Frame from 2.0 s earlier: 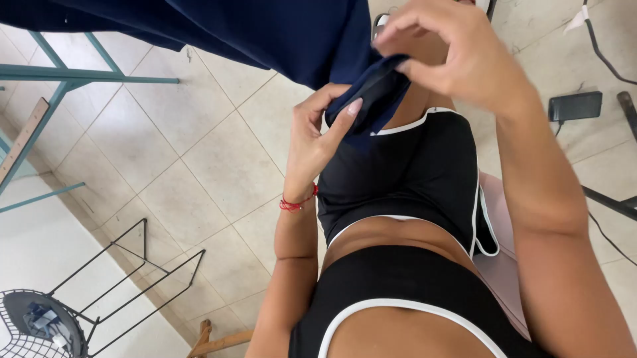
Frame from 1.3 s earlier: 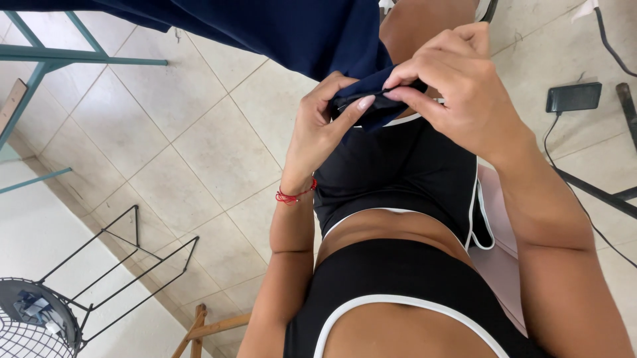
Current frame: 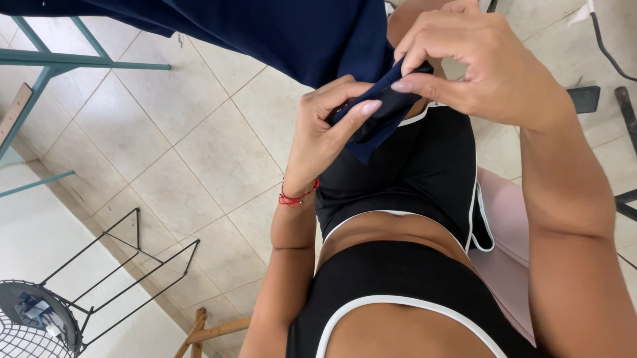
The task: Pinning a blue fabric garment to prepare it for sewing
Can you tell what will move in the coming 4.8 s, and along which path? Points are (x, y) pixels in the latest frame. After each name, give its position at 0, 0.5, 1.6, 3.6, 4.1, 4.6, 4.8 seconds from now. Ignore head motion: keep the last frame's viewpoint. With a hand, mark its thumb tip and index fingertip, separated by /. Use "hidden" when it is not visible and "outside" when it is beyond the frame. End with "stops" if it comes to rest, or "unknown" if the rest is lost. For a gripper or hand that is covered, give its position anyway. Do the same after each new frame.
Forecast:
navy blue fabric garment: (304, 38) (303, 39) outside outside outside outside outside
left hand: (378, 102)/(386, 97) (348, 89)/(376, 92) (389, 88)/(384, 97) (389, 91)/(385, 101) (388, 89)/(384, 98) (391, 92)/(391, 92) (395, 91)/(397, 90)
right hand: (394, 82)/(416, 83) (395, 80)/(413, 82) outside outside outside unknown

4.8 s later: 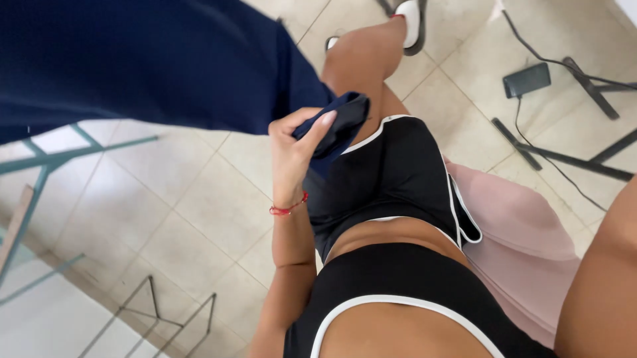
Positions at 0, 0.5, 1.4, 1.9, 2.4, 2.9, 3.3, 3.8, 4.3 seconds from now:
navy blue fabric garment: (184, 70) (220, 93) (224, 98) (230, 94) (230, 95) (235, 95) (231, 98) (230, 109) (249, 112)
small sewing pin: hidden (325, 120) hidden hidden (330, 122) (327, 124) (298, 152) (287, 155) (300, 154)
left hand: (335, 115)/(335, 114) (318, 122)/(324, 124) (313, 125)/(313, 121) (319, 123)/(314, 122) (316, 125)/(323, 130) (309, 128)/(317, 132) (284, 155)/(295, 151) (297, 156)/(293, 155) (284, 165)/(289, 158)
right hand: (499, 19)/(503, 21) (332, 110)/(336, 112) (333, 109)/(337, 117) (330, 109)/(337, 114) (331, 115)/(337, 115) (339, 115)/(340, 105) (334, 132)/(320, 114) (314, 120)/(307, 126) (337, 114)/(329, 111)

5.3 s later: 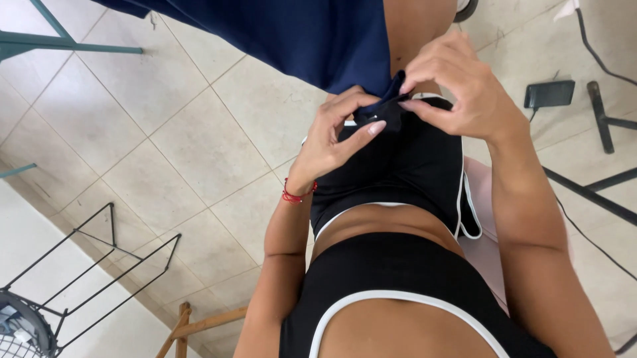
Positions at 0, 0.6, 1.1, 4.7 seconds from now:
navy blue fabric garment: (309, 38) (312, 36) (306, 39) (285, 2)
left hand: (384, 123)/(385, 115) (385, 120)/(380, 107) (376, 117)/(379, 114) (394, 91)/(398, 99)
right hand: (397, 96)/(406, 90) (402, 98)/(404, 105) (391, 102)/(401, 100) (631, 56)/(594, 64)

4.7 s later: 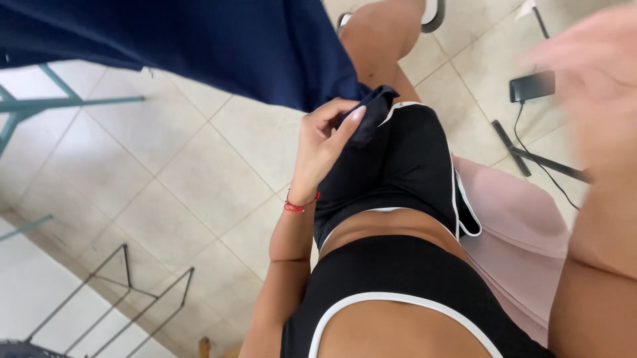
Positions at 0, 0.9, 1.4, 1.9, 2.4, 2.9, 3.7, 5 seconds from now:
navy blue fabric garment: (254, 48) (285, 72) (284, 73) (282, 69) (284, 67) (271, 62) (264, 70) (285, 75)
left hand: (362, 110)/(368, 116) (361, 116)/(366, 111) (360, 113)/(366, 107) (365, 119)/(362, 118) (367, 123)/(369, 127) (328, 121)/(336, 123) (349, 129)/(346, 125) (357, 132)/(343, 133)
right hand: (559, 55)/(528, 66) (378, 98)/(379, 106) (372, 102)/(365, 117) (388, 105)/(384, 120) (380, 103)/(375, 114) (387, 89)/(399, 44) (363, 77)/(363, 57) (364, 123)/(370, 118)

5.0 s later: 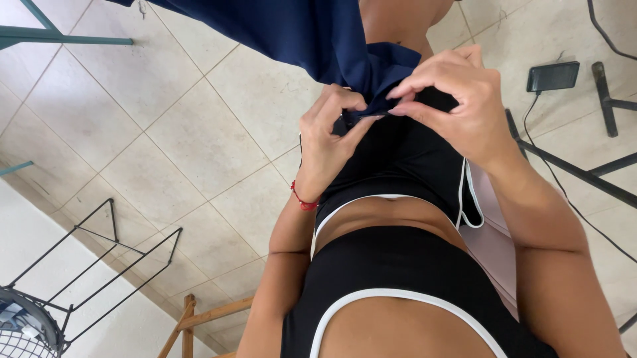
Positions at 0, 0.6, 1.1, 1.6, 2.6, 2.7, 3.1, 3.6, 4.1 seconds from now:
navy blue fabric garment: (304, 35) (305, 36) (308, 33) (303, 30) (300, 37) (298, 36) (302, 29) (299, 32) (295, 24)
left hand: (377, 111)/(362, 111) (380, 111)/(362, 114) (387, 113)/(370, 114) (388, 113)/(368, 114) (365, 111)/(363, 116) (358, 107)/(359, 113) (383, 108)/(377, 103) (365, 96)/(374, 106) (384, 101)/(382, 106)
right hand: (388, 103)/(396, 98) (510, 10)/(497, 30) (403, 74)/(411, 73) unknown

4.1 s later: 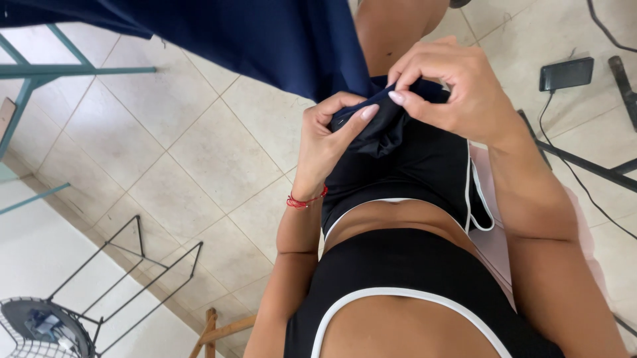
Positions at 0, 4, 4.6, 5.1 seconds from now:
navy blue fabric garment: (284, 42) outside (273, 41) (280, 41)
left hand: (374, 108)/(374, 113) (380, 91)/(380, 91) (376, 97)/(379, 100) (376, 93)/(383, 91)

